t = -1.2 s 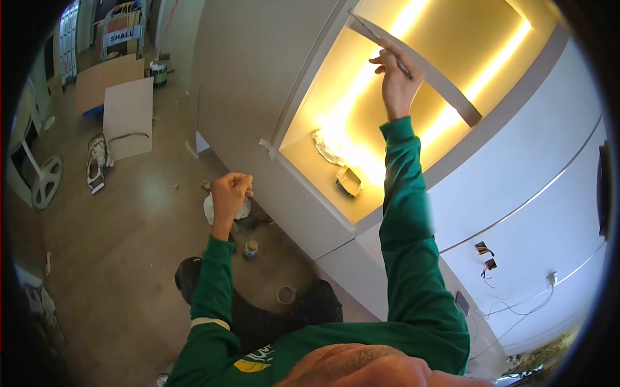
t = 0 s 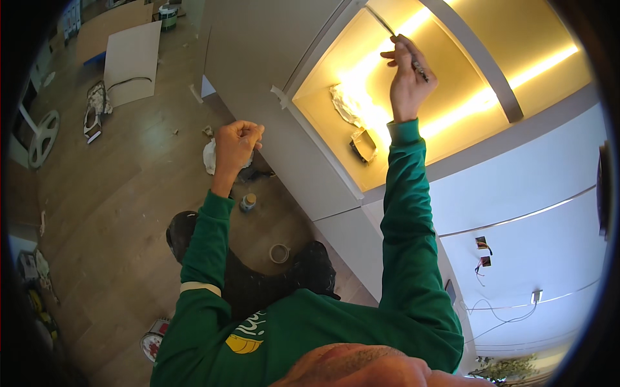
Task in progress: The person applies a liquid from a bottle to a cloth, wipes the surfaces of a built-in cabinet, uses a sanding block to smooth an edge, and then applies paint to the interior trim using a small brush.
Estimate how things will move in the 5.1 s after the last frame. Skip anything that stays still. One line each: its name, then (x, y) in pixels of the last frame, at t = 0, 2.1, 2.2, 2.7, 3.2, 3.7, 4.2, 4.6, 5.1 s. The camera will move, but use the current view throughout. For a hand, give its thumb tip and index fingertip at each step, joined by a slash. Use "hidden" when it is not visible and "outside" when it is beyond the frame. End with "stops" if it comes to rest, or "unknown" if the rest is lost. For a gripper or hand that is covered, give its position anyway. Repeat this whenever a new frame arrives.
small thin paintbrush: (398, 43) (318, 131) (315, 125) (313, 120) (305, 124) (302, 125) (298, 202) (286, 216) (285, 221)
left hand: (261, 125)/(259, 131) (262, 125)/(260, 130) (262, 125)/(260, 130) (262, 124)/(259, 129) (262, 125)/(260, 131) (261, 125)/(259, 131) (222, 119)/(223, 119) (230, 123)/(229, 125) (240, 121)/(238, 122)
right hand: (401, 44)/(397, 36) (310, 133)/(307, 122) (311, 132)/(308, 121) (310, 130)/(307, 119) (302, 135)/(298, 125) (297, 133)/(296, 123) (302, 197)/(300, 194) (296, 218)/(292, 219) (297, 223)/(291, 225)

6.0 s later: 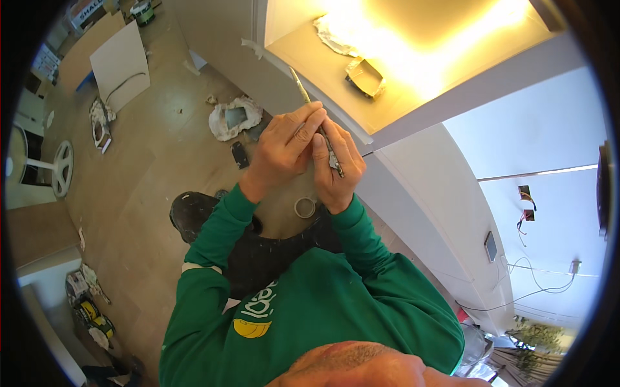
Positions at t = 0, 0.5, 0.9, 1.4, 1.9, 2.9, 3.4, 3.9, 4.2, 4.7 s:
small thin paintbrush: (317, 120) (347, 37) (346, 54) (357, 55) (354, 56) (360, 55) stops
crumpled white cloth: (229, 119) (229, 119) (229, 119) (229, 119) (229, 119) (229, 119) (217, 112) (215, 112) (200, 102) (279, 166)
gray sandpaper sheet: (235, 116) (235, 116) (235, 116) (235, 116) (235, 116) (235, 116) (237, 116) (253, 129) stops
left hand: (308, 126)/(316, 112) (351, 31)/(348, 33) (349, 49)/(342, 48) (362, 47)/(352, 45) (360, 46)/(350, 47) (224, 146)/(224, 146) (237, 120)/(228, 121) (222, 127)/(216, 127) (217, 121)/(213, 117) (259, 159)/(262, 149)
right hand: (318, 135)/(325, 118) (320, 182)/(323, 169) (327, 213)/(329, 206) (331, 207)/(332, 201) (331, 207)/(332, 201) (307, 197)/(308, 198) (313, 199)/(313, 201) (307, 194)/(308, 197) (282, 158)/(284, 158) (296, 168)/(294, 166)

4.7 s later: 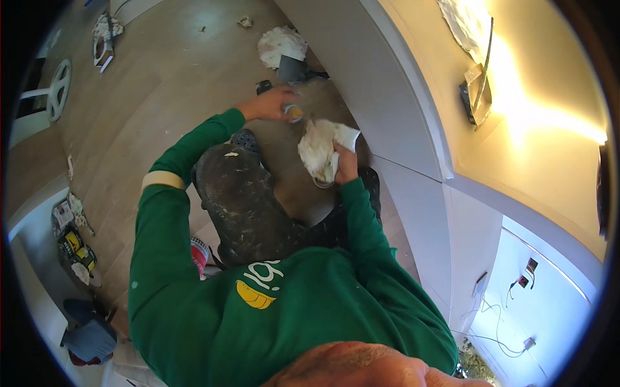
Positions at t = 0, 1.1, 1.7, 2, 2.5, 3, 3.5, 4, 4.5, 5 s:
crumpled white cloth: (323, 150) (325, 201) (365, 202) (407, 230) (409, 228) (442, 266) (425, 290) (417, 284) (367, 267) hidden
small plastic bottle with blue label: (292, 112) (295, 164) (325, 139) (329, 159) (343, 126) (372, 158) (363, 154) (375, 159) (254, 96) (231, 81)
left hand: (290, 114)/(297, 101) (313, 136)/(287, 137) (340, 193)/(342, 147) (348, 213)/(349, 157) (371, 169)/(357, 127) (368, 229)/(368, 166) (317, 199)/(319, 161) (305, 195)/(327, 154) (296, 128)/(263, 75) (252, 90)/(224, 68)
right hand: (332, 138)/(329, 132) (301, 197)/(328, 155) (309, 198)/(358, 146) (422, 199)/(420, 153) (427, 189)/(441, 126) (476, 206)/(482, 169) (432, 224)/(451, 215) (421, 221)/(428, 205) (378, 196)/(383, 173) unknown

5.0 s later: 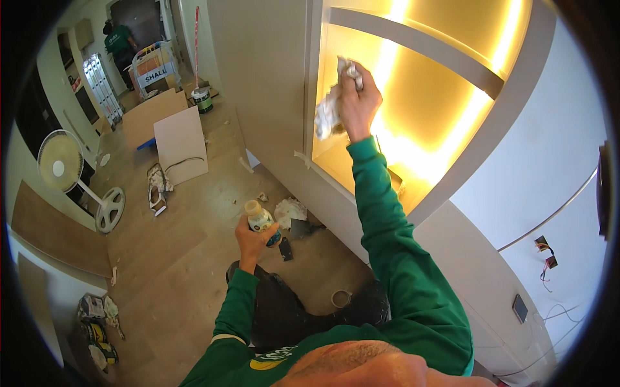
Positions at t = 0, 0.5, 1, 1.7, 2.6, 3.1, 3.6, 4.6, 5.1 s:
crumpled white cloth: (334, 102) (319, 78) (311, 76) (314, 155) (317, 176) (358, 31) (339, 32) (338, 1) outside
right hand: (347, 78)/(349, 66) (330, 60)/(324, 43) (319, 55)/(319, 32) (321, 127)/(316, 109) (323, 146)/(322, 135) outside outside outside outside

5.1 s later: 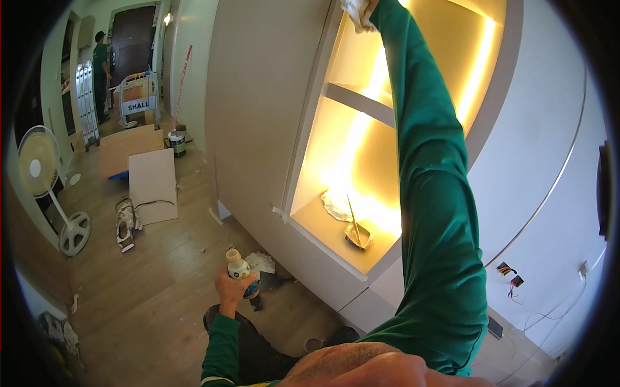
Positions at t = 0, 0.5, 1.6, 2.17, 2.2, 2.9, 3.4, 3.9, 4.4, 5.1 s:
crumpled white cloth: (357, 14) (307, 325) (359, 344) (358, 337) (358, 338) (421, 333) (409, 270) (414, 269) (412, 268) (415, 282)
small plastic bottle with blue label: (241, 273) (255, 281) (324, 325) (320, 329) (318, 326) (279, 310) (294, 306) stops
left hand: (253, 275)/(238, 269) (265, 285)/(253, 274) (320, 317)/(317, 313) (306, 326)/(317, 313) (303, 323)/(312, 311) (279, 308)/(276, 305) (283, 304)/(276, 294) (282, 305)/(277, 294) (288, 302)/(282, 297) (287, 302)/(281, 297)
right hand: outside (294, 299)/(289, 290) (323, 343)/(333, 330) (321, 345)/(323, 331) (321, 342)/(324, 328) (431, 316)/(422, 311) (409, 251)/(410, 250) (397, 251)/(398, 250) (391, 254)/(391, 251) (388, 274)/(385, 268)

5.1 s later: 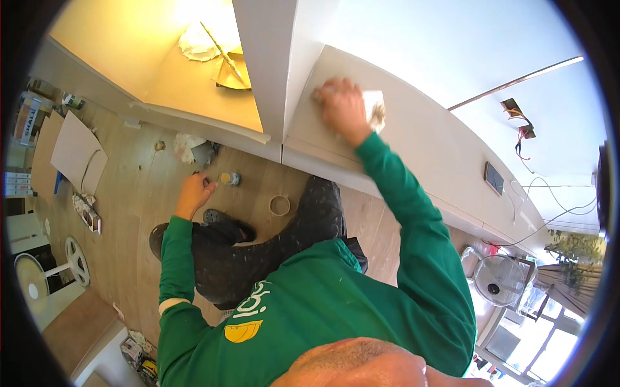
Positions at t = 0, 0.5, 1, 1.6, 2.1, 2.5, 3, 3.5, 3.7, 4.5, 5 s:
crumpled white cloth: (371, 110) (367, 81) (344, 217) (338, 226) (350, 229) (312, 188) (270, 218) (270, 227) (265, 232) (197, 221) (131, 202)
left hand: (215, 184)/(208, 180) (215, 183)/(209, 179) (221, 193)/(216, 186) (358, 104)/(331, 70) (371, 132)/(370, 100) (313, 182)/(308, 160) (269, 211)/(272, 191) (266, 217)/(268, 201) (263, 219)/(267, 206) (194, 191)/(215, 183) (98, 191)/(108, 179)
right hand: (324, 104)/(315, 96) (326, 66)/(326, 60) (325, 203)/(321, 197) (318, 212)/(315, 216) (345, 207)/(335, 209) (328, 169)/(318, 151) (398, 108)/(410, 100) (337, 71)/(338, 67) (324, 60)/(328, 57) (352, 230)/(353, 231) (283, 203)/(287, 200)

